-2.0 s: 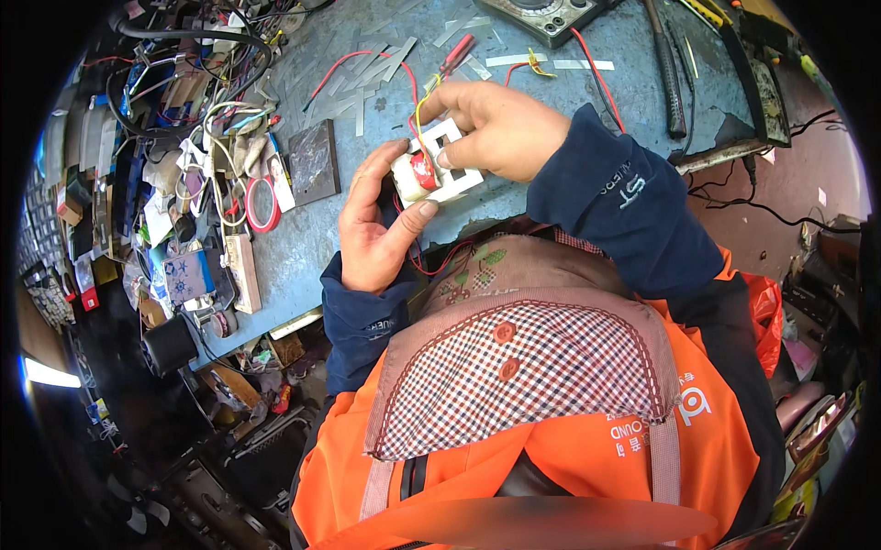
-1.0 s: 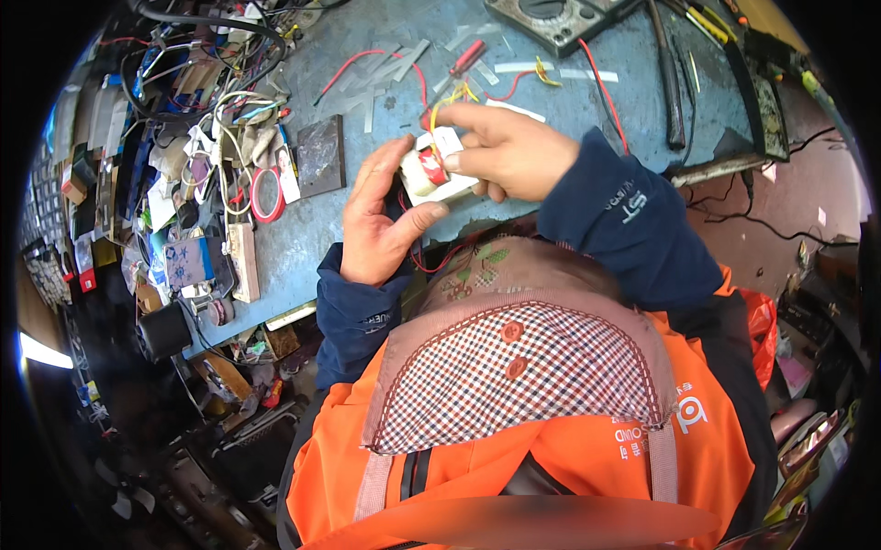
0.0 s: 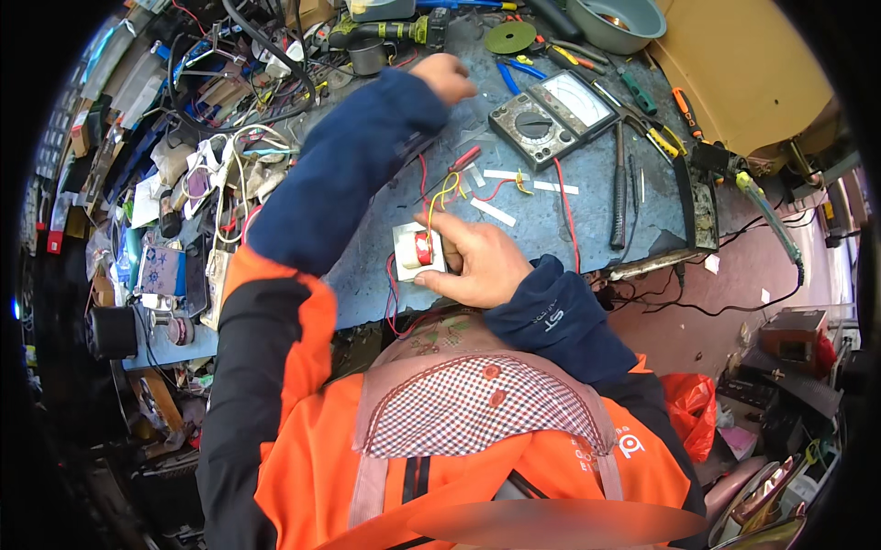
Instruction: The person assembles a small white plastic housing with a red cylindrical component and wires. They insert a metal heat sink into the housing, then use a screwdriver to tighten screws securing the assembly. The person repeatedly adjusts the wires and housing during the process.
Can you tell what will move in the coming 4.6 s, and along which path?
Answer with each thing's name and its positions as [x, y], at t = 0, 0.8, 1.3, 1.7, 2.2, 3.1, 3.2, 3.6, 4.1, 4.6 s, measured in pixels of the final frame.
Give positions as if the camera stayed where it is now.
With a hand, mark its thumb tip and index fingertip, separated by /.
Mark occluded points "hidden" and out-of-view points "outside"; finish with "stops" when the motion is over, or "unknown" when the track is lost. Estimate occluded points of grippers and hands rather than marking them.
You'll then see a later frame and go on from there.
small transformer with red and cream coil and wires: [418, 250] [410, 255] [422, 249] [419, 247] [432, 245] [436, 240] [435, 241] [430, 248] [424, 250] [425, 255]
E-shaped metal lamination: hidden hidden hidden [379, 80] [396, 245] [406, 251] [408, 252] hidden hidden hidden
left hand: [473, 94]/[457, 79] [463, 81]/[457, 70] [508, 79]/[496, 71] [360, 79]/[362, 83] [380, 244]/[385, 248] [406, 244]/[399, 263] [408, 247]/[401, 270] [404, 265]/[397, 274] [438, 283]/[407, 223] [436, 288]/[409, 228]
right hand: [425, 283]/[420, 221] [421, 282]/[419, 226] [424, 278]/[428, 228] [423, 277]/[420, 217] [428, 273]/[424, 220] [444, 272]/[432, 216] [450, 270]/[428, 214] [447, 273]/[425, 214] [423, 136]/[415, 103] [412, 122]/[426, 117]

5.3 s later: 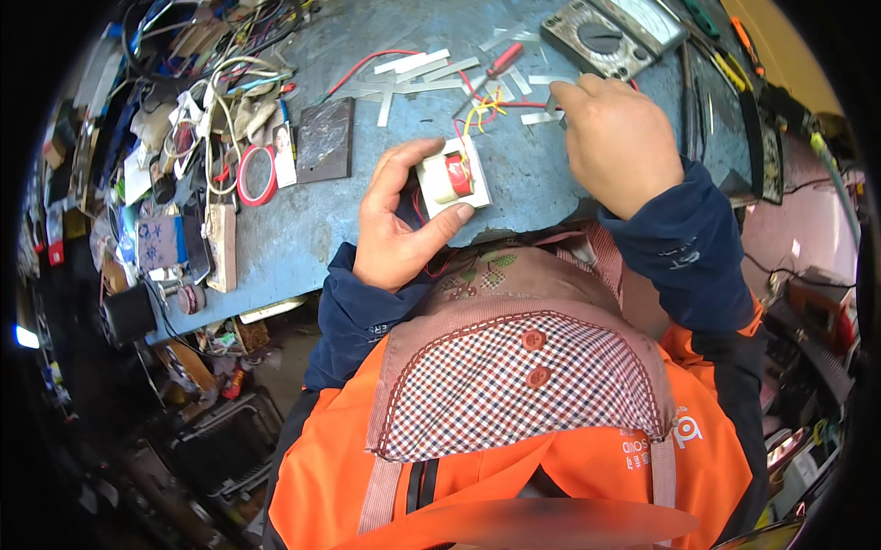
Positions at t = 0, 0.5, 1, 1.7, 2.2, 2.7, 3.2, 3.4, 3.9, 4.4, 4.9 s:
small transformer with red and cream coil and wires: [452, 177] [437, 176] [430, 182] [432, 184] [430, 183] [435, 181] [445, 178] [445, 177] [454, 176] [450, 176] [437, 181]
E-shaped metal lamination: [553, 102] [482, 172] [474, 171] [473, 173] [464, 175] [462, 173] [470, 171] [470, 170] [474, 172] hidden hidden
left hand: [466, 212]/[439, 147] [453, 210]/[424, 145] [449, 217]/[419, 148] [448, 220]/[418, 151] [447, 221]/[417, 149] [453, 222]/[422, 146] [458, 220]/[432, 142] [459, 219]/[431, 140] [462, 223]/[437, 136] [462, 219]/[426, 127] [455, 204]/[428, 172]
right hand: [573, 117]/[560, 101] [494, 166]/[473, 135] [477, 159]/[459, 137] [468, 159]/[450, 137] [458, 156]/[447, 135] [460, 153]/[449, 136] [460, 158]/[452, 132] [463, 159]/[448, 137] [479, 165]/[449, 139] [467, 168]/[454, 142] [463, 188]/[448, 141]

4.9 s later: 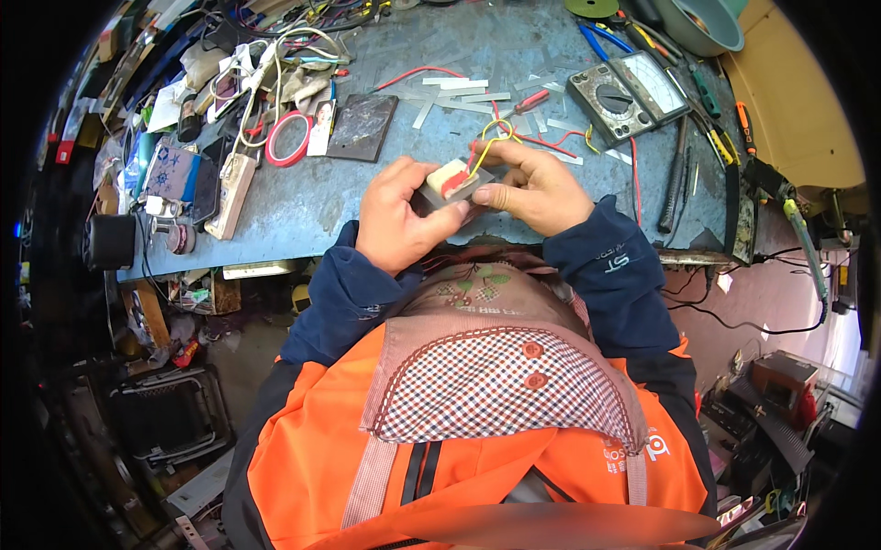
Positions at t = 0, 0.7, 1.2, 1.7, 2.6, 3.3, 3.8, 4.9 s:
small transformer with red and cream coil and wires: [452, 186] [383, 113] [415, 116] [446, 164] [436, 159] [423, 137] [429, 136] [407, 145]
red-handled screwdriver: [527, 103] [527, 103] [527, 103] [527, 103] [527, 103] [513, 91] stops
left hand: [462, 208]/[445, 177] [331, 87]/[377, 79] [377, 81]/[417, 90] [433, 165]/[445, 139] [404, 136]/[431, 139] [398, 111]/[423, 127] [404, 118]/[422, 136] [385, 133]/[402, 133]
right hand: [473, 194]/[469, 156] [372, 234]/[363, 212] [408, 192]/[430, 158] [429, 197]/[436, 142] [436, 201]/[436, 148] [532, 115]/[525, 90] [538, 131]/[530, 93] [538, 81]/[547, 81]

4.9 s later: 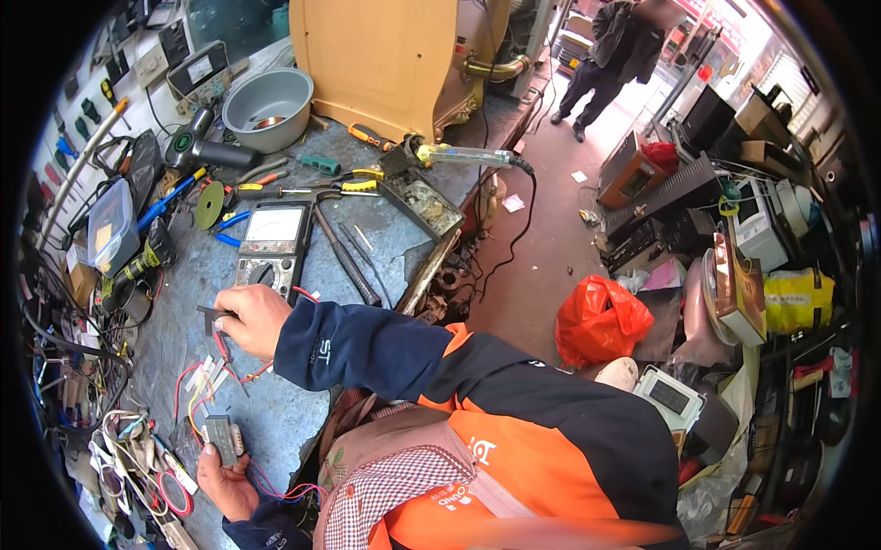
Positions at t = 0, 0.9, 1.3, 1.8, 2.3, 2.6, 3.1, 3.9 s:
small transformer with red and cream coil and wires: [223, 439] [251, 437] [254, 437] [246, 442] [244, 442] [245, 445] [244, 450] [242, 453]
E-shaped metal lamination: [213, 318] [242, 327] [262, 334] [254, 381] [251, 419] [252, 421] [252, 428] [250, 434]
left hand: [206, 446]/[213, 434] [278, 441]/[228, 429] [283, 445]/[231, 427] [236, 468]/[221, 423] [271, 448]/[226, 428] [269, 453]/[227, 429] [271, 460]/[226, 431] [270, 468]/[220, 434]
right hand: [221, 328]/[226, 320] [238, 330]/[246, 318] [248, 324]/[239, 314] [247, 376]/[240, 366] [241, 416]/[246, 411] [241, 422]/[249, 416] [239, 428]/[248, 428] [238, 426]/[262, 430]

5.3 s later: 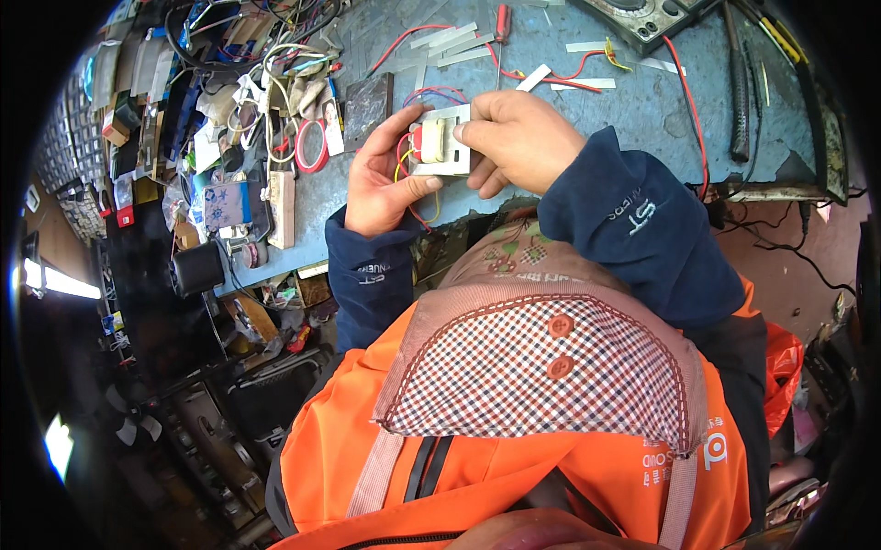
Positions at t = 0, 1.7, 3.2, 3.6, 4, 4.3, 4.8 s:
right hand: [457, 130]/[464, 149] [463, 126]/[460, 143] [467, 132]/[464, 144] [454, 128]/[468, 142] [458, 130]/[468, 145] [456, 133]/[465, 143] [467, 123]/[482, 147]

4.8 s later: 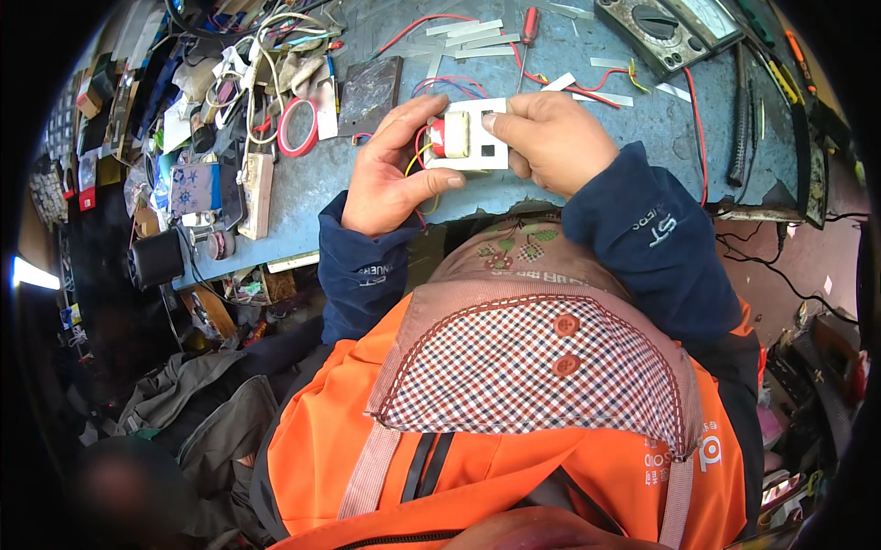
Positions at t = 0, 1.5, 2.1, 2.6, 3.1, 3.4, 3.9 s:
E-shaped metal lamination: [485, 133] [474, 163] [475, 160] [494, 144] [511, 128] [504, 136] [495, 141]
left hand: [461, 187]/[442, 101] [465, 195]/[434, 120] [467, 194]/[434, 116] [472, 195]/[463, 109] [471, 192]/[456, 110] stops
right hand: [483, 119]/[491, 146] [491, 178]/[454, 103] [490, 172]/[461, 107] [487, 132]/[490, 152] [509, 116]/[495, 127] [500, 120]/[494, 134] [491, 126]/[493, 143]

